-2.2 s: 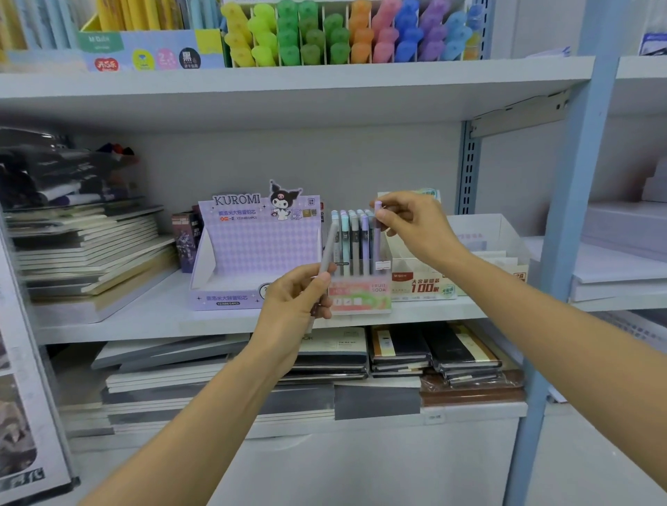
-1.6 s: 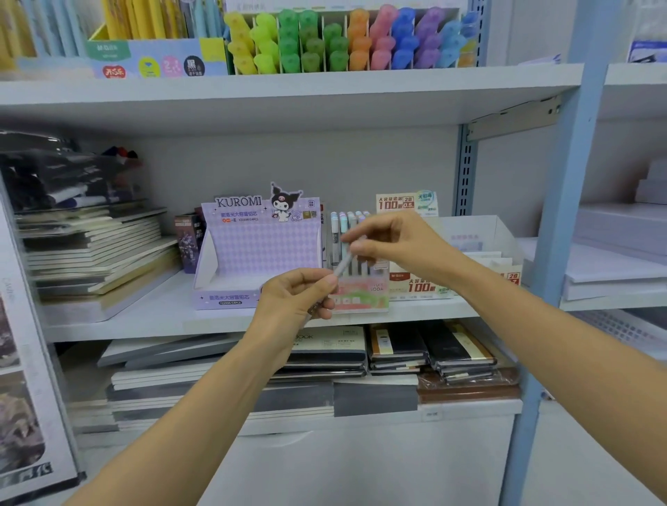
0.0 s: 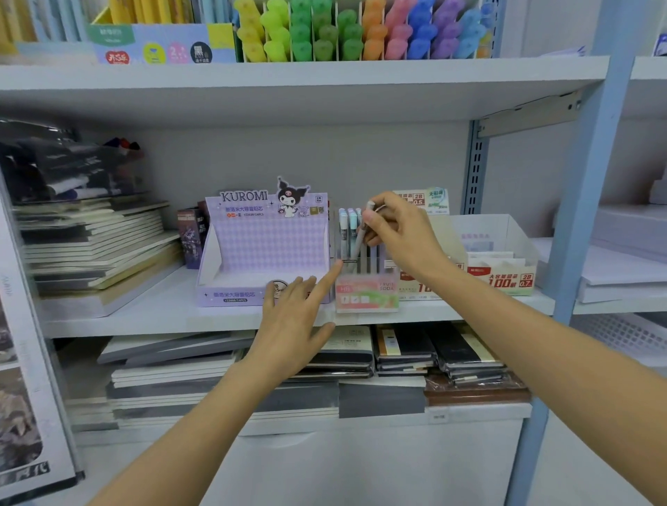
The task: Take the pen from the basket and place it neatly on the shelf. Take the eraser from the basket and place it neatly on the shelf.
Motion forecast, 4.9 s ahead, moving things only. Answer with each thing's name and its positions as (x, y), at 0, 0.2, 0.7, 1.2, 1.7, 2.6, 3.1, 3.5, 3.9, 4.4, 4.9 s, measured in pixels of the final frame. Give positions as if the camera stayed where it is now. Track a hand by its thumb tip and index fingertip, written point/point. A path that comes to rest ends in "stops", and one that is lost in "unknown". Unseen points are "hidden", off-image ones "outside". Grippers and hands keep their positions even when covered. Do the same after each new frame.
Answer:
grey pen with white cap: (361, 234) (347, 244) (351, 249) (351, 249) hidden hidden hidden hidden hidden hidden hidden
left hand: (333, 315)/(332, 257) (330, 315)/(328, 258) (332, 317)/(333, 260) (333, 325)/(334, 279) outside outside outside outside outside outside outside
right hand: (367, 211)/(365, 215) (350, 219)/(347, 221) (342, 229)/(351, 206) (357, 282)/(355, 250) outside outside outside outside outside outside outside

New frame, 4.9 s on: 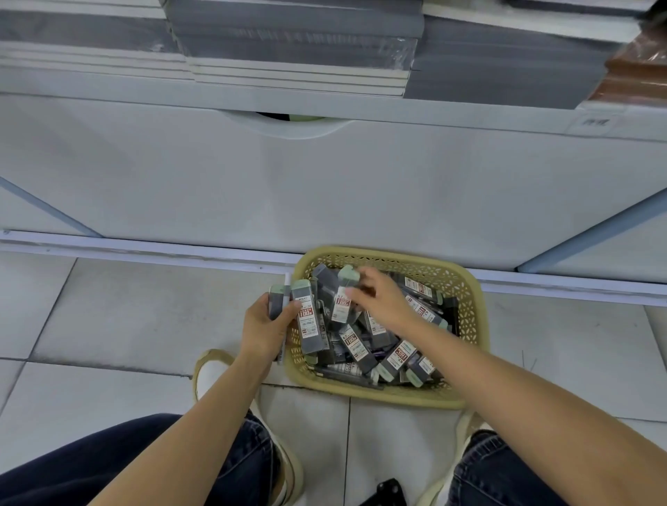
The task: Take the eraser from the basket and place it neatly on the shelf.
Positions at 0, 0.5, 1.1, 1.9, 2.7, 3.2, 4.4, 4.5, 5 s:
grey pen with white cap: (286, 308) (338, 252) hidden hidden hidden hidden hidden hidden hidden
dark lead case with green cap: (276, 308) (328, 263) hidden hidden hidden hidden hidden hidden hidden
dark lead case with green cap: (307, 316) (363, 279) hidden hidden hidden hidden hidden hidden hidden
dark lead case with green cap: (343, 297) (375, 276) hidden hidden hidden hidden hidden hidden hidden
left hand: (297, 301)/(294, 302) (352, 258)/(355, 259) unknown
right hand: (344, 292)/(344, 279) (370, 257)/(362, 232) unknown

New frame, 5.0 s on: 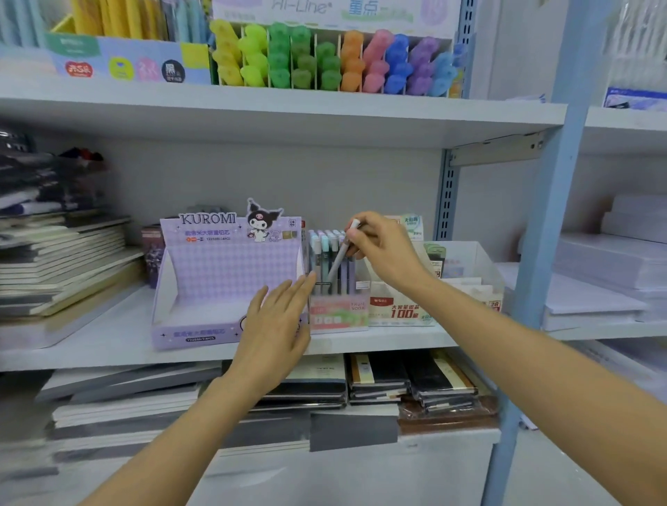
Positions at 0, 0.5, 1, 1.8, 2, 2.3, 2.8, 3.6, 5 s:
grey pen with white cap: (341, 255) (328, 258) (330, 259) (324, 279) (324, 279) hidden hidden hidden hidden
left hand: (306, 318)/(312, 267) (302, 322)/(313, 274) (299, 324)/(313, 273) (290, 338)/(304, 294) (262, 434)/(273, 415) outside outside outside outside
right hand: (351, 231)/(347, 233) (332, 232)/(329, 232) (329, 231)/(327, 235) (323, 264)/(327, 257) (295, 410)/(298, 423) outside outside outside outside

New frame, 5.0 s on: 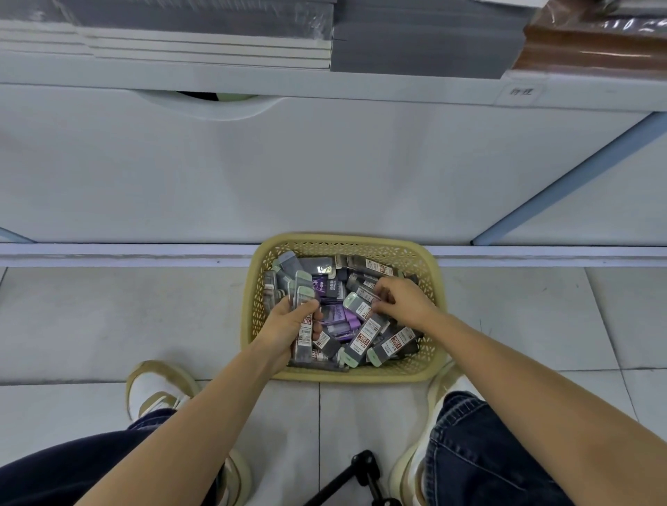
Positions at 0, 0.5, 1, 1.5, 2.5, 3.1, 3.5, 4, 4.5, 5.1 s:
bunch of green-capped lead cases: (303, 318) (300, 318) (295, 318) (276, 266) (300, 183) hidden hidden hidden hidden hidden
pair of green-capped lead cases: (364, 308) (349, 311) (371, 320) (331, 239) (378, 168) hidden hidden hidden hidden hidden
left hand: (317, 303)/(317, 302) (312, 302)/(313, 301) (309, 305)/(308, 304) (305, 246)/(300, 249) (358, 161)/(346, 163) unknown
right hand: (369, 307)/(372, 297) (355, 314)/(354, 303) (379, 321)/(378, 321) (348, 246)/(342, 244) (393, 127)/(374, 98) unknown

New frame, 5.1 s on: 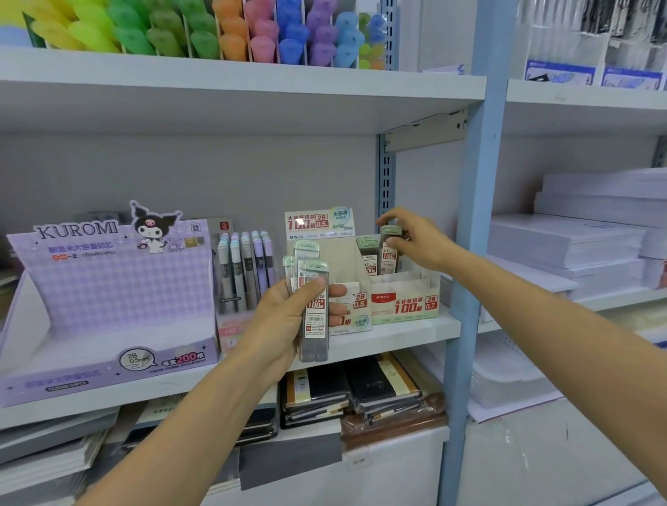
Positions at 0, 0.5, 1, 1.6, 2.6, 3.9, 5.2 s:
bunch of green-capped lead cases: (313, 308) (314, 316) (305, 320) (323, 301) (339, 300) (409, 248) hidden
dark lead case with green cap: hidden (318, 314) (331, 307) (401, 228) (388, 258) stops
left hand: (324, 277)/(331, 275) (332, 285)/(337, 279) (320, 282)/(342, 291) (324, 270)/(335, 262) (342, 282)/(340, 268) (377, 321)/(382, 271) outside
right hand: (386, 240)/(378, 225) (328, 268)/(323, 250) (338, 265)/(325, 259) (413, 202)/(407, 194) (393, 224)/(387, 208) (424, 227)/(412, 223) outside

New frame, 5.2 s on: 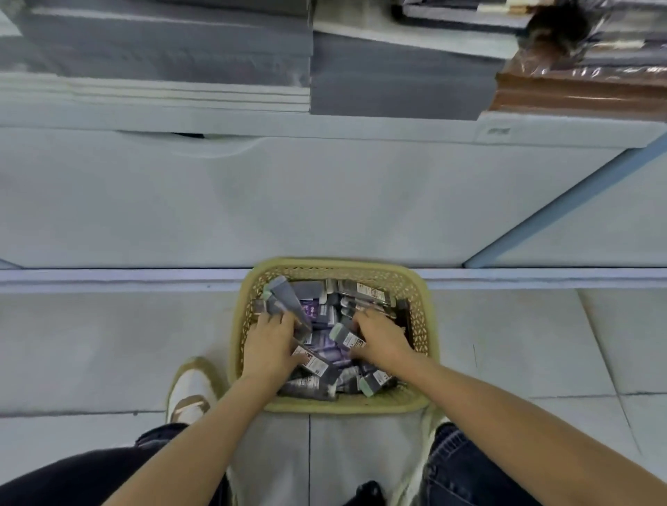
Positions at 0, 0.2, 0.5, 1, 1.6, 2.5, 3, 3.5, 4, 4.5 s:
dark lead case with green cap: (313, 364) (313, 332) (322, 322) (303, 316) (298, 323) (294, 315) (325, 292) (328, 238) (342, 271) (329, 156)
dark lead case with green cap: (352, 340) (359, 336) (350, 316) (320, 341) (306, 348) (293, 341) (314, 320) (309, 263) (359, 264) outside
dark lead case with green cap: (365, 292) (365, 292) (365, 292) (365, 292) (355, 297) (345, 318) (377, 269) (443, 209) (409, 267) outside
clear lilac lead case: hidden hidden hidden hidden hidden hidden (362, 273) (386, 234) (359, 298) (428, 95)
left hand: (306, 351)/(293, 323) (313, 336)/(306, 333) (326, 317)/(321, 318) (318, 311)/(326, 314) (313, 317)/(314, 322) (324, 322)/(317, 313) (359, 301)/(354, 291) (382, 248)/(356, 245) (366, 286)/(347, 284) (415, 91)/(417, 113)
right hand: (346, 352)/(355, 328) (353, 333)/(353, 326) (347, 311)/(342, 305) (331, 320)/(334, 316) (351, 324)/(364, 292) (356, 312)/(353, 292) (390, 253)/(382, 240) (452, 146)/(431, 149) (392, 230)/(375, 226) outside

